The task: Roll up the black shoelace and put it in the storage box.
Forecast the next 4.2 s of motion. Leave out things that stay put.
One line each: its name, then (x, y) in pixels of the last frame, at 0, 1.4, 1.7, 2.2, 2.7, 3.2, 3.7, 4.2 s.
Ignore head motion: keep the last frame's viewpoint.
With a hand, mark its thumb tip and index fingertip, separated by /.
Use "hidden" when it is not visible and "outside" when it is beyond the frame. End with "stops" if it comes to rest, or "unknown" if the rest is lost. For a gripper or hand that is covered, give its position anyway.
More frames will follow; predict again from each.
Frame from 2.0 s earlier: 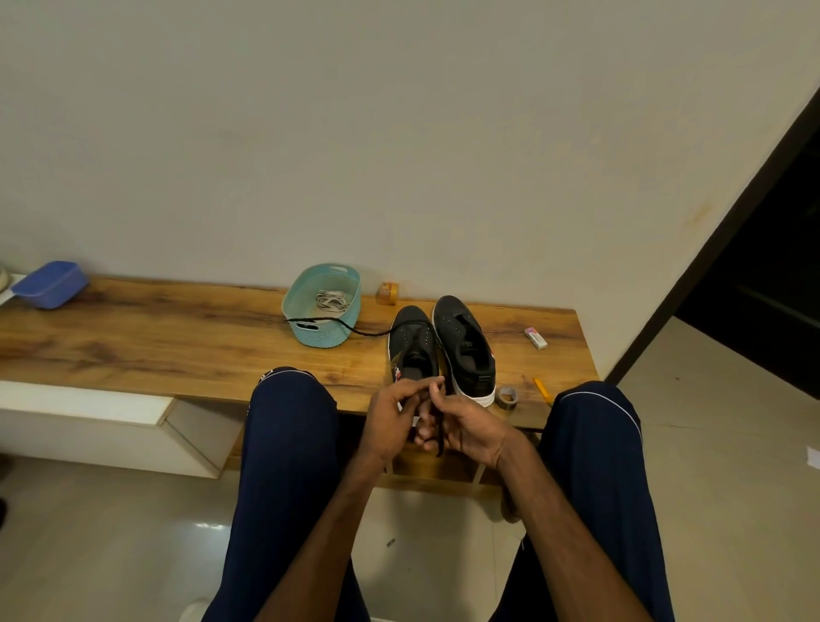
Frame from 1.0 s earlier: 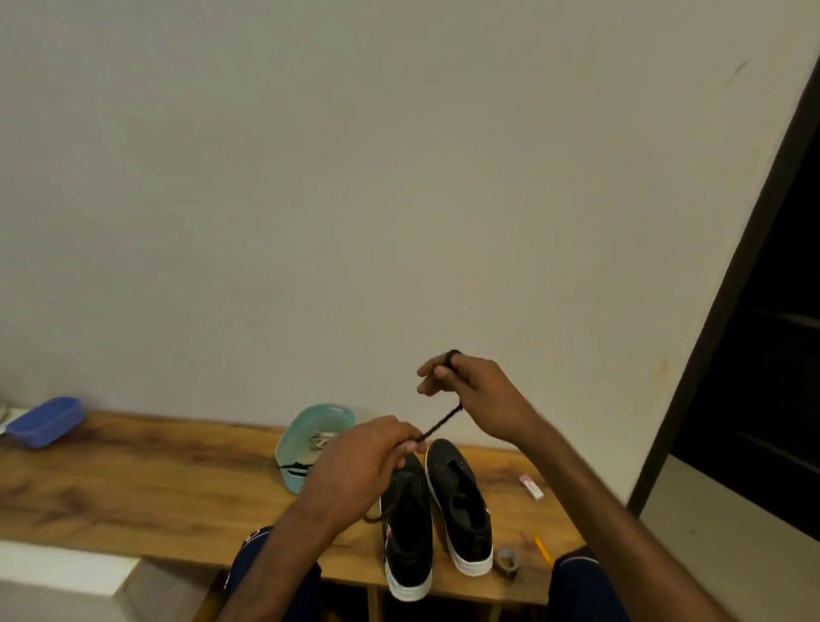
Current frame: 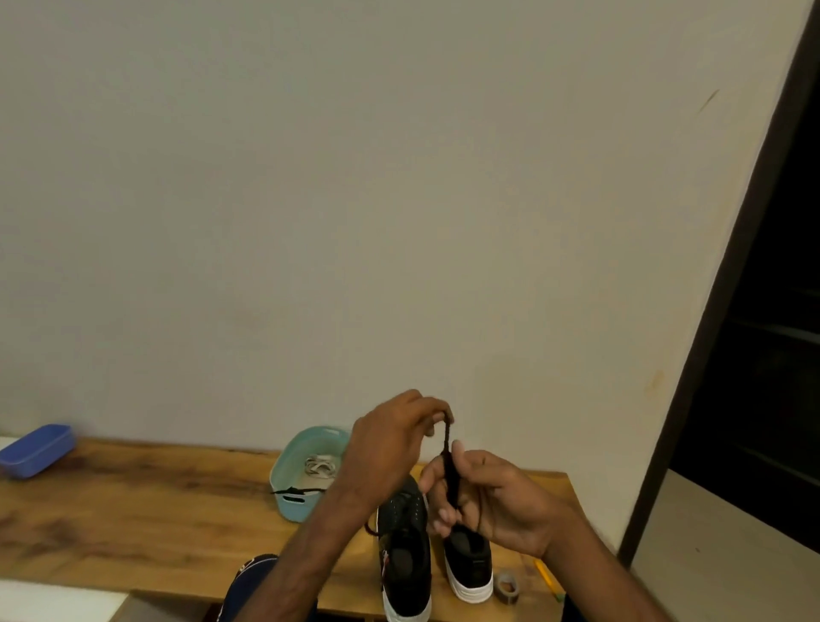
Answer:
black shoelace: (450, 472) (462, 434) (473, 376) (458, 430) (459, 394) (449, 454) (461, 423) (460, 444)
left hand: (437, 413)/(449, 415) (449, 387)/(440, 400) (461, 401)/(464, 424) (442, 402)/(430, 415) (451, 420)/(457, 430) (430, 405)/(423, 415) (460, 459)/(447, 485) (445, 437)/(445, 453)
right hand: (443, 443)/(408, 487) (488, 376)/(426, 449) (539, 318)/(423, 347) (458, 371)/(423, 443) (515, 336)/(408, 380) (467, 389)/(411, 459) (487, 385)/(421, 414) (502, 382)/(411, 439)

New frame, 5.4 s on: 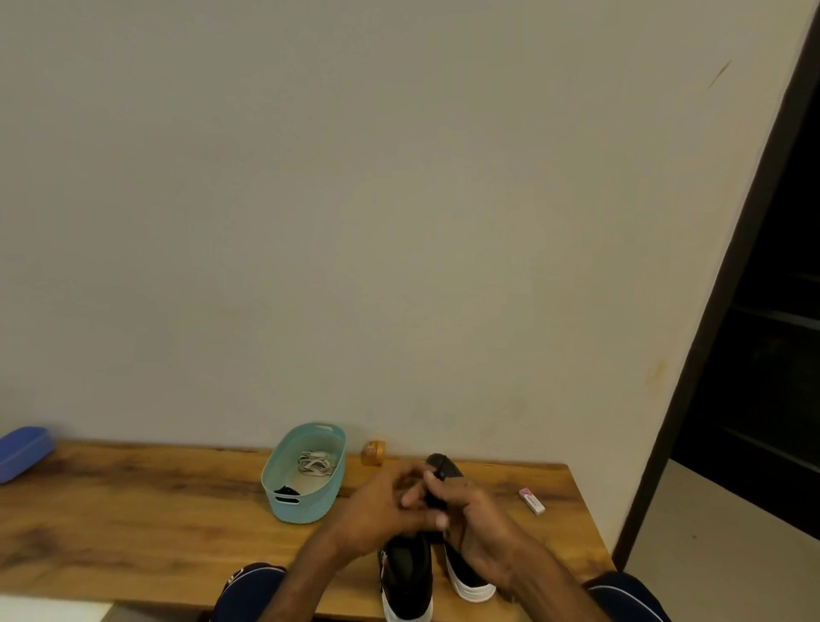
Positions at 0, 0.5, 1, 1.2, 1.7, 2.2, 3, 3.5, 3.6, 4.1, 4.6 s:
black shoelace: (436, 494) (440, 545) (447, 557) (448, 555) (445, 566) (439, 577) (438, 589) (435, 590) (442, 588) (433, 602) (438, 593)
left hand: (448, 522)/(441, 483) (403, 499)/(448, 543) (427, 525)/(437, 551) (439, 535)/(436, 549) (408, 573)/(432, 564) (410, 577)/(430, 573) (410, 582)/(428, 579) (416, 578)/(427, 576) (428, 587)/(439, 589) (409, 607)/(421, 603) (427, 586)/(434, 584)
right hand: (419, 477)/(401, 505) (426, 490)/(418, 525) (431, 505)/(439, 539) (438, 512)/(448, 544) (437, 518)/(429, 552) (421, 537)/(414, 569) (427, 540)/(423, 586) (448, 530)/(431, 588) (458, 528)/(446, 586) (433, 550)/(417, 599) (461, 547)/(443, 584)

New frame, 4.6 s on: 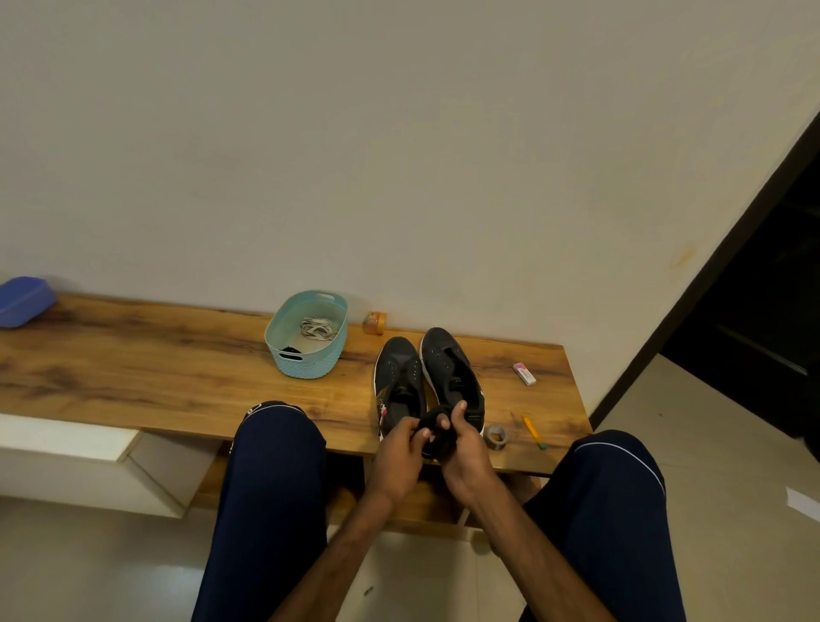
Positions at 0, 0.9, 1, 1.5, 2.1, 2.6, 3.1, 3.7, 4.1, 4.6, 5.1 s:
black shoelace: (437, 435) (446, 427) (440, 418) (416, 399) (372, 318) (309, 324) (312, 351) stops
left hand: (424, 431)/(430, 430) (447, 436)/(433, 414) (440, 429)/(428, 411) (407, 397)/(417, 411) (371, 325)/(378, 319) (263, 328)/(264, 306) (300, 358)/(294, 325) (303, 366)/(295, 332) (307, 370)/(301, 340) stops
right hand: (459, 402)/(439, 430) (466, 392)/(449, 425) (461, 389)/(441, 420) (432, 389)/(421, 393) (368, 320)/(371, 314) (305, 322)/(310, 314) (304, 355)/(308, 351) (326, 322)/(325, 319) (311, 358)/(315, 339) (320, 324)/(319, 321) (319, 338)/(319, 333)

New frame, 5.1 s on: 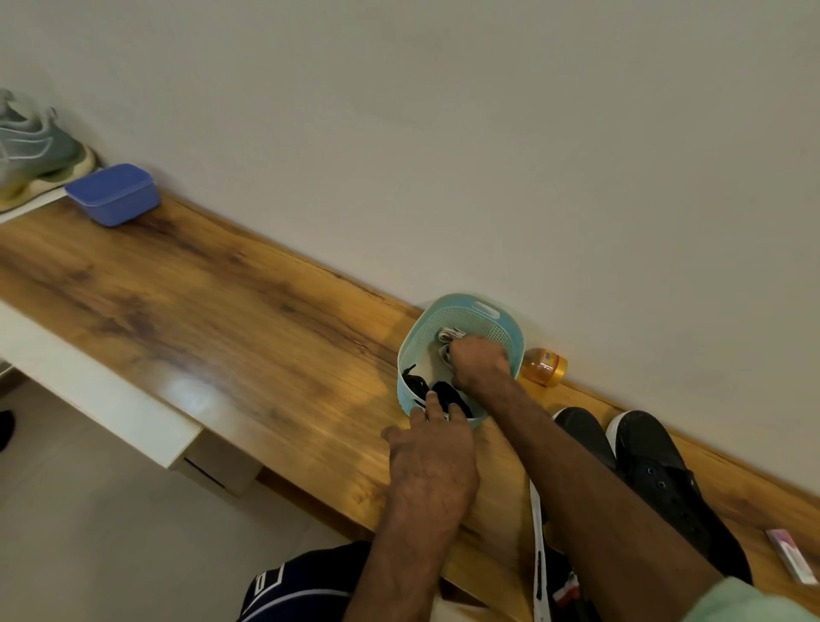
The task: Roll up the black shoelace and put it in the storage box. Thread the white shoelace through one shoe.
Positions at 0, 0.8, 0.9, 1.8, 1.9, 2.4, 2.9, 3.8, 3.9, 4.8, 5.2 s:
white shoelace: (450, 346) (556, 336) (619, 370) (657, 568) (665, 567) (627, 591) (620, 580) (614, 571) (617, 574) (603, 585) (597, 580)
black sneaker with white sole: (566, 526) (566, 526) (566, 526) (540, 543) (532, 544) (564, 577) (573, 581) (573, 581) (573, 581) (573, 581) (546, 558)
left hand: (465, 465)/(454, 394) (519, 463)/(494, 420) (543, 465)/(515, 434) (522, 559)/(503, 520) (514, 560)/(493, 518) (580, 544)/(560, 511) (668, 567)/(677, 587) (586, 533)/(589, 539) (611, 546)/(625, 547) (638, 544)/(628, 514) (597, 563)/(575, 501)
right hand: (460, 367)/(459, 356) (589, 346)/(591, 362) (658, 388)/(659, 407) (730, 610)/(734, 609) (740, 611)/(746, 610) (675, 608)/(682, 602) (687, 592)/(696, 567) outside/(816, 540) (806, 579)/(788, 542) (677, 579)/(663, 571) (681, 573)/(670, 567)

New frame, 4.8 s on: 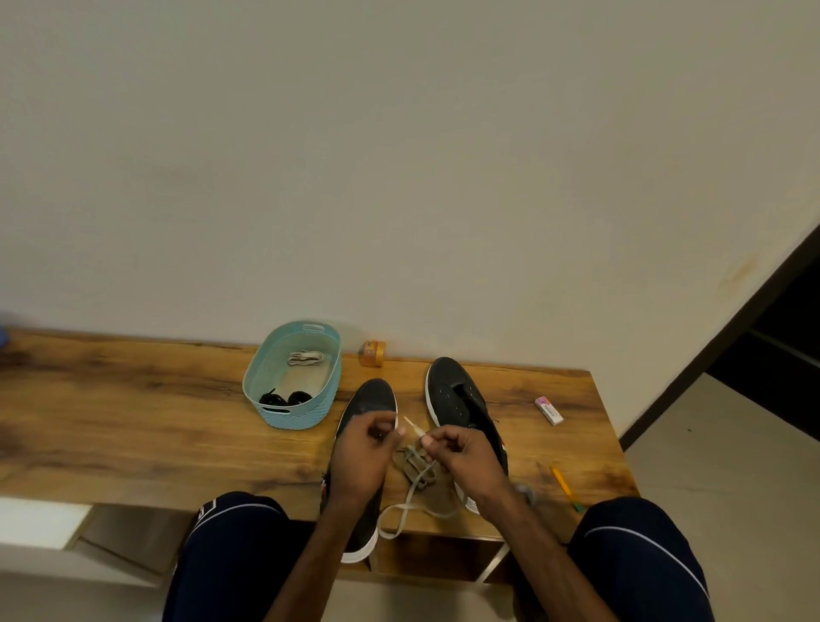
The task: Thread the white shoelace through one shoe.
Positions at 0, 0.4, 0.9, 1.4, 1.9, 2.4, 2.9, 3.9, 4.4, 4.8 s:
white shoelace: (415, 473) (418, 474) (436, 491) (435, 501) (435, 499) (436, 502) (416, 449) (383, 457) stops
black sneaker with white sole: (361, 464) (364, 468) (388, 502) (389, 508) (389, 508) (390, 509) (393, 510) stops
left hand: (395, 427)/(391, 414) (395, 456)/(379, 426) (409, 456)/(408, 442) (410, 466)/(412, 455) (411, 461)/(411, 452) (407, 455)/(413, 451) (384, 434)/(390, 434) (357, 468)/(377, 456) (362, 457)/(374, 450) (371, 453)/(373, 456)
right hand: (425, 439)/(419, 439) (434, 436)/(430, 437) (425, 442)/(427, 446) (426, 446)/(429, 453) (427, 448)/(432, 453) (425, 446)/(423, 445) (405, 446)/(404, 446) (388, 453)/(392, 461) (388, 453)/(392, 456) (382, 461)/(386, 454)

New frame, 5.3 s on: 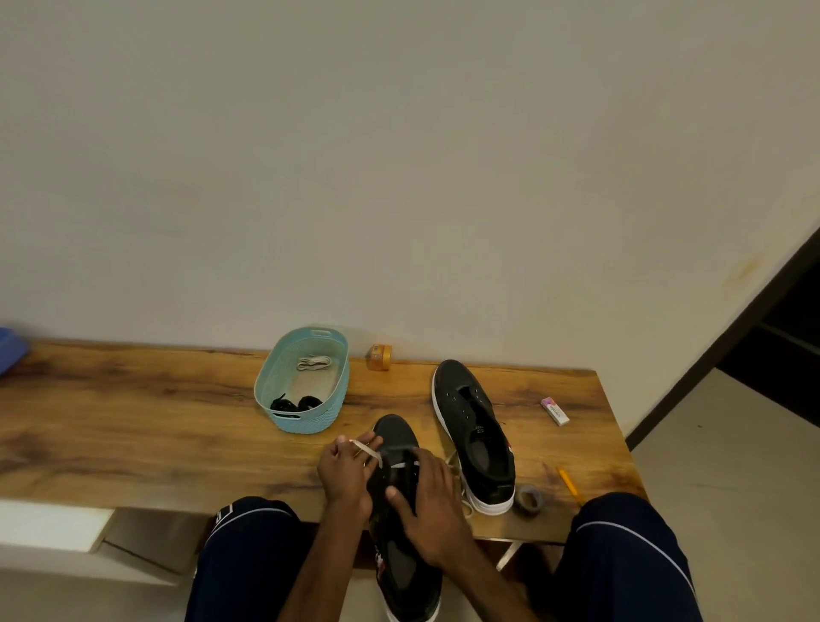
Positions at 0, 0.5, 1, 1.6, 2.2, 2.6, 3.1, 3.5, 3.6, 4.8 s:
white shoelace: (398, 466) (397, 471) (376, 449) (395, 457) (367, 453) (372, 452) (378, 453) (382, 494) (382, 504) (384, 525)
left hand: (342, 441)/(359, 439) (376, 463)/(368, 477) (290, 414)/(308, 406) (352, 438)/(369, 448) (289, 409)/(313, 417) (331, 430)/(351, 441) (325, 409)/(341, 422) (250, 251)/(287, 282) (274, 219)/(309, 254) (308, 238)/(335, 236)
right hand: (388, 486)/(413, 445) (422, 499)/(419, 471) (426, 480)/(430, 460) (406, 497)/(414, 451) (396, 498)/(417, 454) (418, 431)/(425, 444) (431, 359)/(425, 365) (400, 204)/(392, 214) (383, 189)/(377, 203) (432, 205)/(424, 214)

